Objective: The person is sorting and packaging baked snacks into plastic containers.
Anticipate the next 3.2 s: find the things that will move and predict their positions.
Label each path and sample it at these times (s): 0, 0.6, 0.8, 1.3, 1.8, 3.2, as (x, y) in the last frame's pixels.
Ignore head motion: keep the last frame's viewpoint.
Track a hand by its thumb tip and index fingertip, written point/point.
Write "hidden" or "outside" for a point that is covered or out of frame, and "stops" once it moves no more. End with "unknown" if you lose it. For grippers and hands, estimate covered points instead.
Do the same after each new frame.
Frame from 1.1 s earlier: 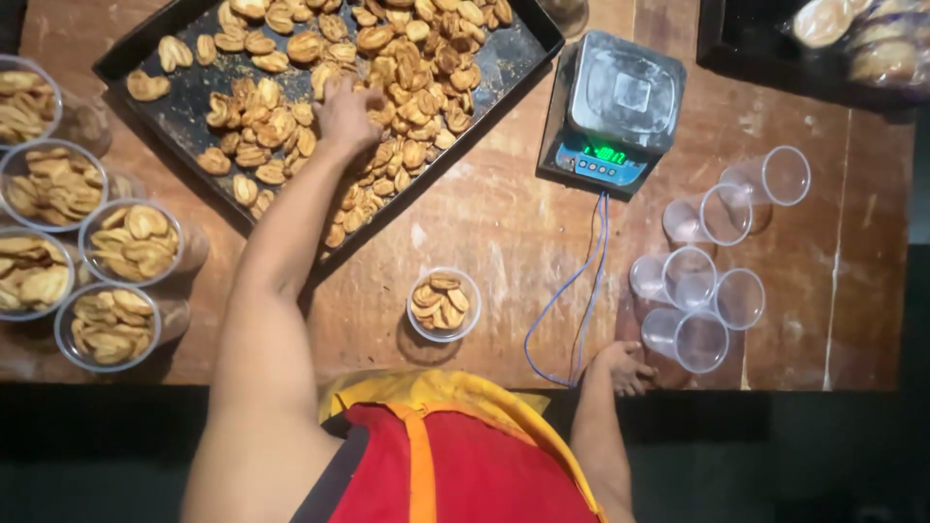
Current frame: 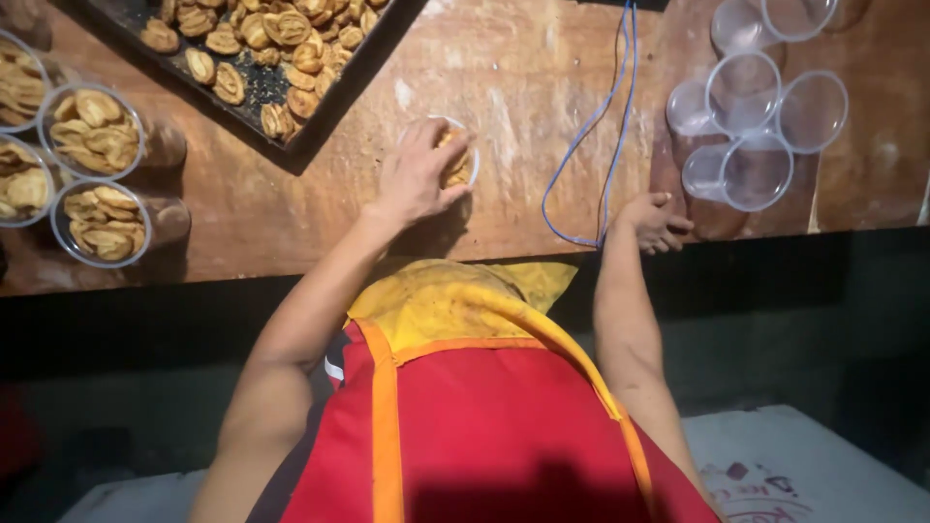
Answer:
handful of golden baked snacks: (452, 154) (462, 154) (462, 154) (458, 152) (460, 157) (480, 138)
left hand: (465, 189)/(471, 137) (476, 191)/(455, 123) (465, 195)/(442, 129) (452, 181)/(460, 139) (440, 179)/(454, 156) (467, 172)/(470, 159)
right hand: (670, 196)/(699, 232) (676, 199)/(704, 234) (676, 195)/(705, 230) (686, 195)/(714, 229) (685, 197)/(713, 232) (581, 246)/(590, 238)

